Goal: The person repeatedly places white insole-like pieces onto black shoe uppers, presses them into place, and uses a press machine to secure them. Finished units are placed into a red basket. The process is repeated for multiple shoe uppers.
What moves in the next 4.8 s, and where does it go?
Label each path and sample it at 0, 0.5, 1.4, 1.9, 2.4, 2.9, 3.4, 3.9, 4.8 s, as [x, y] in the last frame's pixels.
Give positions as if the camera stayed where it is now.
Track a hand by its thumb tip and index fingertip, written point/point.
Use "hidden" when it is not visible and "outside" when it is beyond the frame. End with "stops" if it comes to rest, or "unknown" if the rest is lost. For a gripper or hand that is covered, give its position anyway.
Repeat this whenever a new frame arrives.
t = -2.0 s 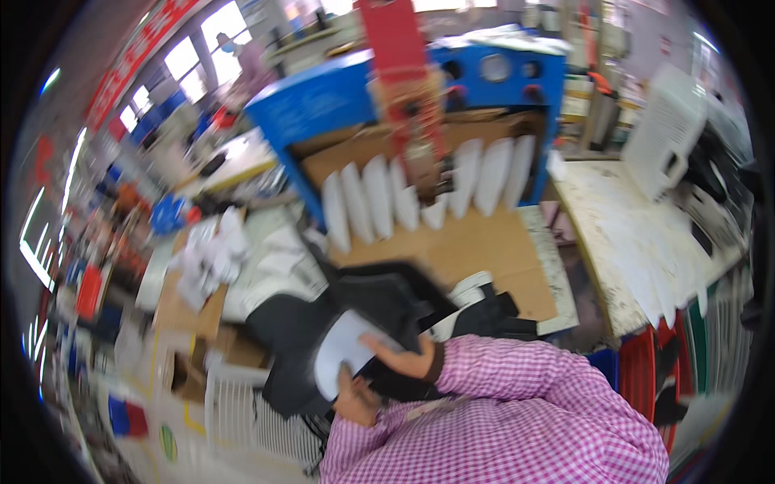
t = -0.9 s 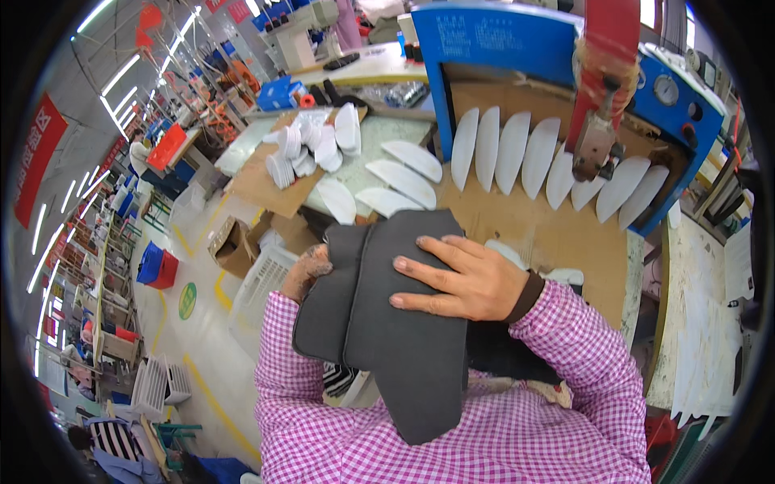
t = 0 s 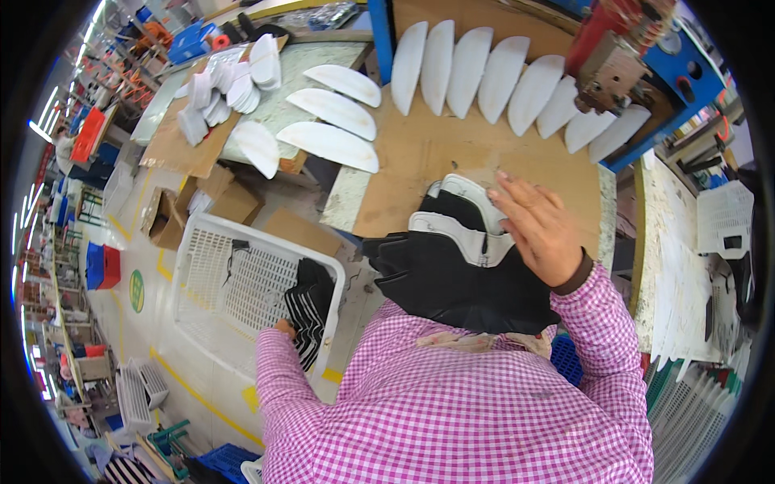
black shoe upper with white insert: [303, 333] [284, 344] stops
black shoe upper with white collar: [463, 278] [460, 297] [473, 162] [469, 120] [492, 154] [560, 153] [540, 163] [514, 158] [459, 115]
left hand: [290, 333]/[287, 326] [270, 245]/[263, 220] [428, 196]/[442, 180] [353, 143]/[360, 128] [365, 153]/[376, 135] [452, 123]/[454, 114] [449, 135]/[443, 139] [410, 145]/[408, 140] [330, 117]/[332, 106]
right hand: [510, 224]/[498, 196] [527, 299]/[530, 283] [593, 202]/[566, 186] [572, 146]/[566, 129] [597, 182]/[591, 167] [631, 214]/[631, 200] [618, 211]/[621, 199] [600, 201]/[602, 189] [568, 154]/[568, 141]

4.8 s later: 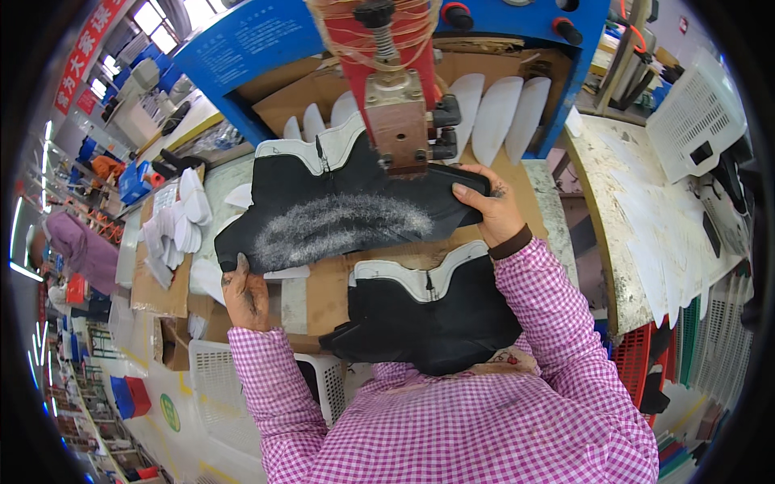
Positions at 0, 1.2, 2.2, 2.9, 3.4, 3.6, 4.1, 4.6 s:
black shoe upper with white collar: [339, 208] [414, 304] stops
white half-moon insert: [527, 117] [527, 118] [320, 361] [269, 375] [271, 404] [322, 454] [311, 454] [455, 303]
left hand: [242, 254]/[242, 242] [287, 324]/[291, 314] [369, 272]/[348, 244] [292, 273]/[301, 260] [319, 291]/[328, 271] [375, 340]/[385, 308] [381, 333]/[391, 289] [398, 354]/[405, 344]
right hand: [463, 187]/[462, 170] [515, 161]/[520, 159] [477, 328]/[468, 321] [419, 351]/[418, 335] [434, 351]/[432, 341] [439, 334]/[433, 322] [444, 349]/[436, 341] [512, 267]/[510, 267]

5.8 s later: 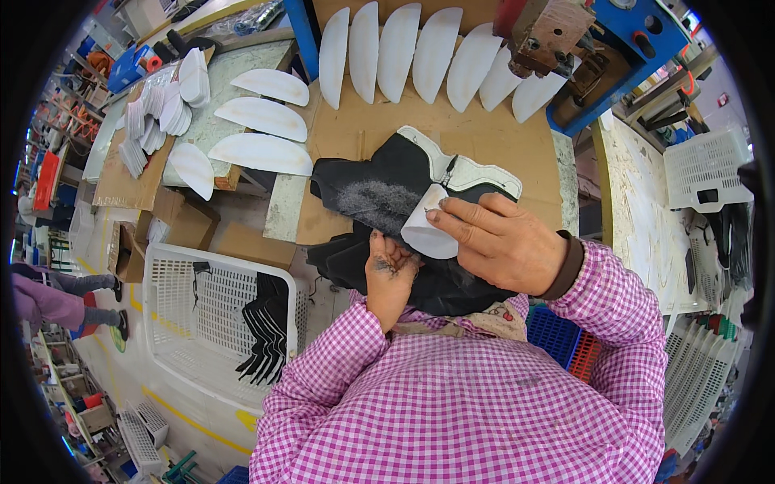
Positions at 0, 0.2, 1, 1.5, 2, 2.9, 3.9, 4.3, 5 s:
black shoe upper with white collar: [406, 200] [405, 200] [411, 189] [418, 183] [386, 175] [406, 213] [399, 202] [411, 202] [471, 193]
white half-moon insert: [427, 227] [425, 228] [428, 226] [433, 223] [373, 201] [415, 241] [395, 229] [427, 225] [465, 218]
left hand: [414, 256]/[397, 228] [415, 257]/[398, 226] [418, 239]/[413, 202] [423, 234]/[424, 209] [360, 191]/[355, 178] [386, 237]/[380, 223] [384, 228]/[378, 213] [404, 243]/[402, 204] [399, 218]/[394, 204]
right hand: [480, 260]/[480, 247] [476, 263]/[473, 249] [472, 267]/[476, 256] [458, 263]/[462, 255] [510, 260]/[510, 179] [484, 253]/[492, 201] [428, 263]/[409, 238] [418, 269]/[407, 243] [493, 240]/[485, 209]

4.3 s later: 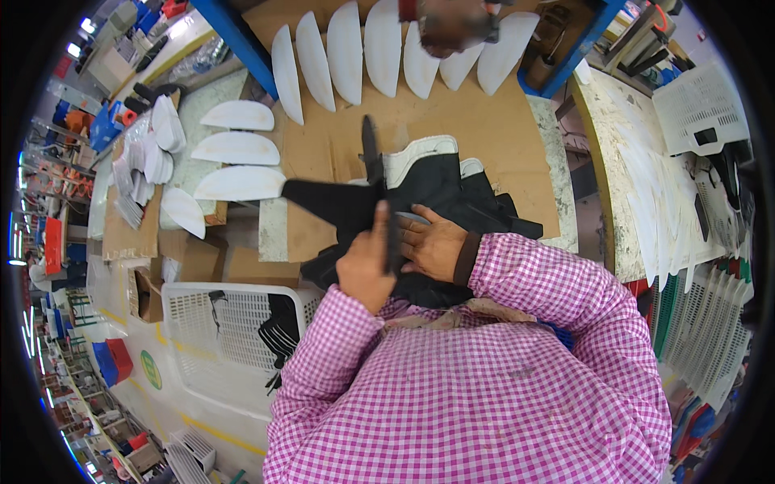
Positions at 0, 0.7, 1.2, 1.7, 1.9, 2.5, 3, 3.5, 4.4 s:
black shoe upper with white collar: [381, 206] [425, 186] [426, 184] [384, 214] [394, 200] [354, 220] [277, 317] [192, 317] hidden
black shoe upper with white collar: [438, 200] [438, 200] [438, 200] [438, 200] [438, 200] [438, 200] [438, 200] [438, 200] [423, 276]
white half-moon insert: [407, 223] [436, 212] [439, 211] [416, 219] [407, 223] hidden hidden hidden hidden
left hand: [386, 245]/[376, 208] [367, 227]/[361, 213] [416, 260]/[410, 226] [412, 238]/[393, 212] [398, 247]/[381, 227] [384, 244]/[348, 216] [156, 335]/[182, 291] [207, 379]/[203, 366] [282, 283]/[286, 257]
right hand: [408, 266]/[392, 243] [470, 228]/[459, 196] [465, 205]/[462, 186] [427, 234]/[422, 198] [424, 225]/[424, 194] [388, 232]/[369, 194] [312, 272]/[268, 294] [380, 231]/[339, 226] [477, 240]/[467, 201]

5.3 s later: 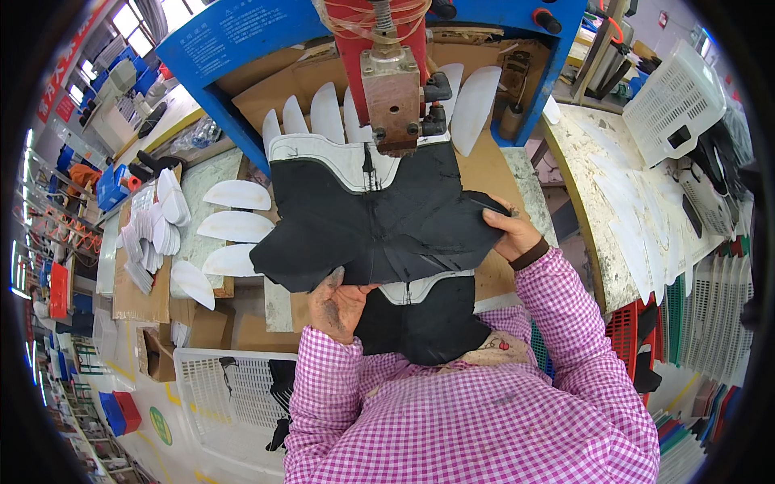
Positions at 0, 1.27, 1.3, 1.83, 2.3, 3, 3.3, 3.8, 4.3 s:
black shoe upper with white collar: [378, 220] [459, 187] [447, 183] [409, 201] [398, 212] [400, 188] [378, 186] [337, 179] [408, 276]
left hand: [329, 274]/[336, 250] [348, 206]/[348, 199] [334, 203]/[336, 195] [303, 227]/[305, 214] [296, 243]/[293, 236] [292, 220]/[285, 204] [276, 229]/[270, 219] [238, 234]/[235, 222] [307, 286]/[312, 273]
right hand: [485, 215]/[471, 197] [560, 193]/[555, 186] [548, 190]/[544, 181] [520, 202]/[521, 186] [510, 201]/[510, 185] [517, 182]/[517, 168] [498, 171]/[498, 157] [461, 148]/[460, 136] [517, 281]/[509, 259]

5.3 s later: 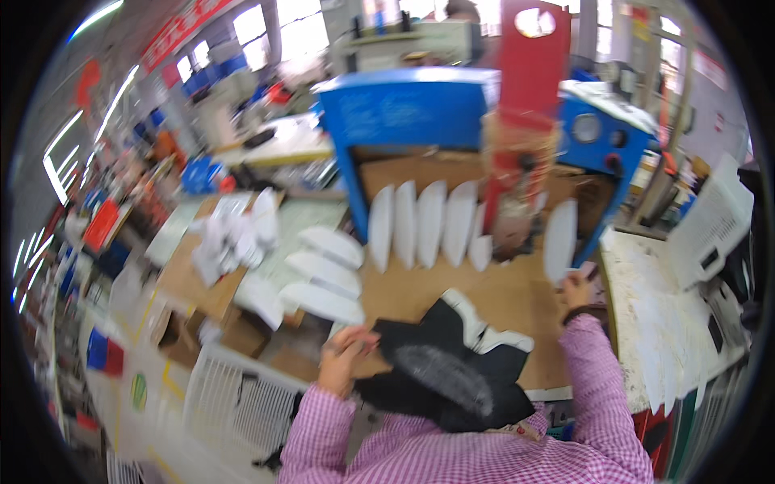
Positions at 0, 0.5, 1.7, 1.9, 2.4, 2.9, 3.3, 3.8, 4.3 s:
white half-moon insert: [559, 242] [533, 316] [482, 334] [500, 360] [518, 383] [526, 330] [511, 331] [494, 352] [455, 366]
left hand: [362, 339]/[368, 327] [474, 344]/[465, 322] [427, 303]/[441, 301] [454, 348]/[472, 337] [484, 365]/[497, 344] [417, 405]/[427, 403] [448, 397]/[438, 385] [450, 396]/[436, 384] [448, 395]/[438, 379]
right hand: [563, 278]/[567, 275] [571, 350]/[571, 336] [513, 388]/[516, 374] [543, 364]/[545, 355] [530, 375]/[530, 363] [545, 335]/[544, 335] [529, 337]/[528, 338] [524, 355]/[526, 353] [498, 390]/[502, 384]

